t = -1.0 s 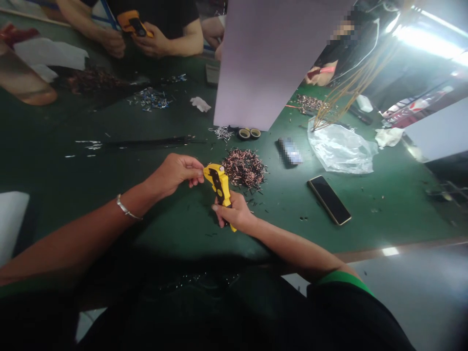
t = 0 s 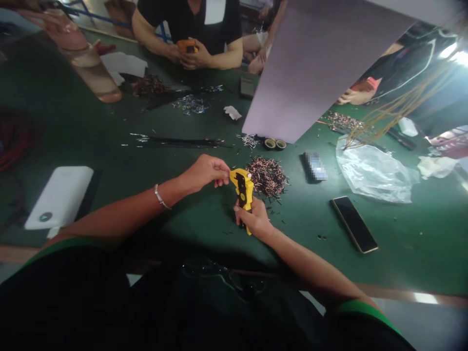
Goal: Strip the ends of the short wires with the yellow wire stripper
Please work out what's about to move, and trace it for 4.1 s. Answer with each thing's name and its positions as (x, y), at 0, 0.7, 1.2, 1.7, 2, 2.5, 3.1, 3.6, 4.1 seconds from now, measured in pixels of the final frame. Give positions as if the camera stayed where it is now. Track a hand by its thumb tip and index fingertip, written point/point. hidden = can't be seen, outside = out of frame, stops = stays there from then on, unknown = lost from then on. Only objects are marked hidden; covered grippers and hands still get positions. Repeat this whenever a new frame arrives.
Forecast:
yellow wire stripper: (244, 192) (244, 196) (241, 197) (241, 198) (246, 195) (255, 195) (252, 196) stops
right hand: (232, 208)/(238, 208) (232, 209)/(236, 211) (228, 209)/(234, 211) (229, 208)/(234, 210) (235, 207)/(237, 208) (242, 209)/(240, 204) (241, 215)/(238, 207) stops

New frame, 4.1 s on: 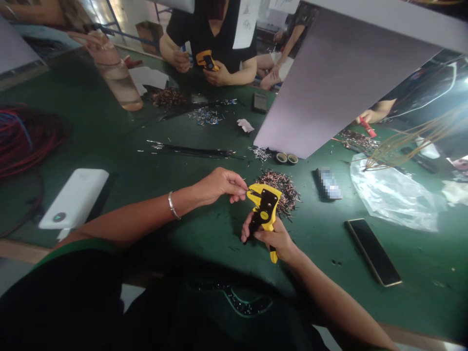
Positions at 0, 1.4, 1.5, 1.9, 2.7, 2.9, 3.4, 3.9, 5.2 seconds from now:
yellow wire stripper: (265, 214) (260, 212) (260, 211) (266, 209) (278, 202) (279, 204) (279, 204) (285, 205) (289, 202)
short black wire: (248, 191) (245, 187) (244, 187) (246, 187) (251, 207) (253, 214) (254, 217) (257, 219) (253, 197)
left hand: (246, 194)/(246, 191) (245, 190)/(244, 187) (245, 189)/(244, 186) (243, 188)/(242, 186) (249, 208)/(252, 209) (253, 215)/(255, 218) (252, 219)/(255, 222) (252, 219)/(254, 219) (255, 199)/(252, 198)
right hand: (254, 234)/(249, 223) (246, 230)/(250, 225) (246, 230)/(250, 225) (250, 229)/(251, 220) (261, 215)/(260, 209) (260, 221)/(261, 210) (260, 221)/(261, 214) (262, 221)/(264, 214) (268, 217)/(270, 208)

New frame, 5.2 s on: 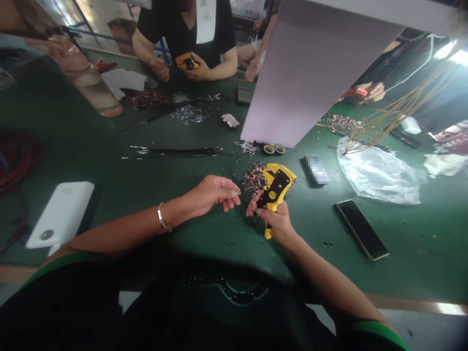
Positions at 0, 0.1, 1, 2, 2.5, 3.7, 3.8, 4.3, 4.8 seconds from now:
yellow wire stripper: (274, 193) (269, 193) (264, 193) (268, 192) (265, 192) (262, 194) (265, 195) (262, 192) (262, 189)
short black wire: (240, 193) (239, 189) (253, 178) (254, 185) (255, 188) (253, 191) (255, 192) (254, 191) (254, 188)
left hand: (242, 195)/(239, 194) (240, 190)/(238, 189) (257, 178)/(253, 181) (255, 187)/(253, 186) (257, 191)/(255, 192) (256, 195)/(255, 194) (256, 195)/(255, 195) (256, 194)/(255, 192) (255, 189)/(256, 187)
right hand: (255, 211)/(257, 201) (253, 213)/(254, 201) (251, 212)/(250, 200) (254, 210)/(254, 195) (253, 210)/(254, 202) (249, 206)/(252, 207) (249, 205)/(253, 208) (249, 202)/(252, 205) (249, 198)/(254, 201)

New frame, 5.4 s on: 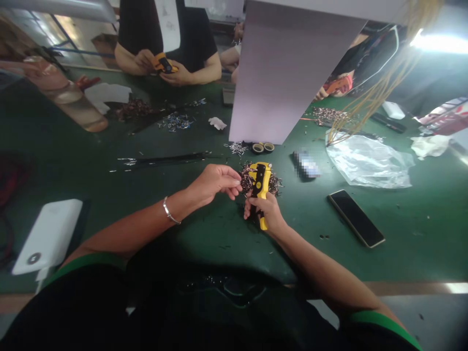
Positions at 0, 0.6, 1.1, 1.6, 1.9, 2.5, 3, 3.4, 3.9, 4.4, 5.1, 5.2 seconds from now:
short black wire: hidden hidden hidden hidden (196, 161) (185, 145) (216, 176) (222, 181) stops
right hand: (248, 200)/(250, 195) (250, 201)/(252, 195) (249, 203)/(249, 197) (249, 203)/(248, 197) (249, 203)/(248, 197) (249, 204)/(248, 198) (248, 208)/(244, 198) (247, 209)/(243, 198) (246, 212)/(239, 197) stops

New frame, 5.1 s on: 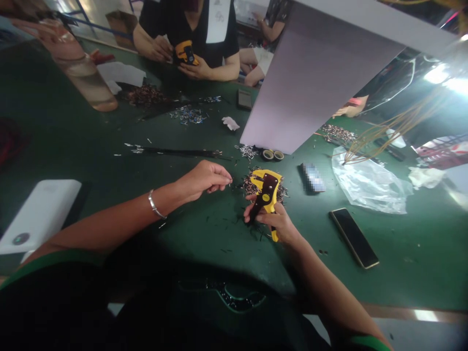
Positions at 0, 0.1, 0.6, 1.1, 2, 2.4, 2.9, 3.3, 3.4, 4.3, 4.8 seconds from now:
short black wire: (232, 182) (232, 182) (233, 183) (233, 185) (237, 199) (239, 200) (242, 201) (243, 204) stops
left hand: (230, 182)/(230, 183) (229, 182)/(231, 183) (229, 182)/(230, 185) (230, 184)/(231, 186) (236, 199)/(236, 200) (237, 202)/(239, 202) (238, 205)/(244, 204) (238, 208)/(247, 202) stops
right hand: (256, 219)/(248, 199) (256, 220)/(248, 199) (257, 218)/(249, 199) (256, 219)/(248, 199) (257, 222)/(247, 200) (257, 222)/(247, 200) (256, 222)/(246, 201) (252, 221)/(246, 206) (252, 221)/(246, 208) (245, 214)/(247, 211) (243, 211)/(246, 211)

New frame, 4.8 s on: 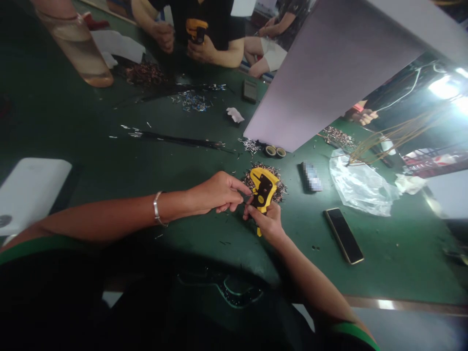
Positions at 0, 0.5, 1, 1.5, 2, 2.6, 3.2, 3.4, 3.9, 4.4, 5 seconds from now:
yellow wire stripper: (263, 195) (260, 193) (260, 191) (263, 190) (268, 200) (265, 204) (261, 206) (257, 204) (261, 202) (255, 199) (270, 200)
short black wire: (246, 199) (245, 198) (241, 188) (242, 184) (236, 174) (238, 180) (239, 181) (236, 179) (239, 180) (233, 179) (236, 173)
left hand: (240, 202)/(251, 195) (239, 200)/(249, 194) (237, 190)/(238, 191) (236, 184)/(238, 186) (232, 173)/(234, 175) (234, 179)/(235, 181) (231, 179)/(234, 182) (231, 178)/(234, 181) (235, 180)/(235, 183) (232, 179)/(237, 181) (230, 171)/(234, 173)
right hand: (246, 205)/(248, 205) (244, 202)/(247, 205) (246, 199)/(248, 202) (246, 197)/(250, 199) (258, 220)/(253, 208) (254, 225)/(251, 215) (247, 224)/(250, 220) (246, 222)/(249, 219) (248, 215)/(251, 216) (246, 212)/(250, 215) (255, 214)/(255, 211)

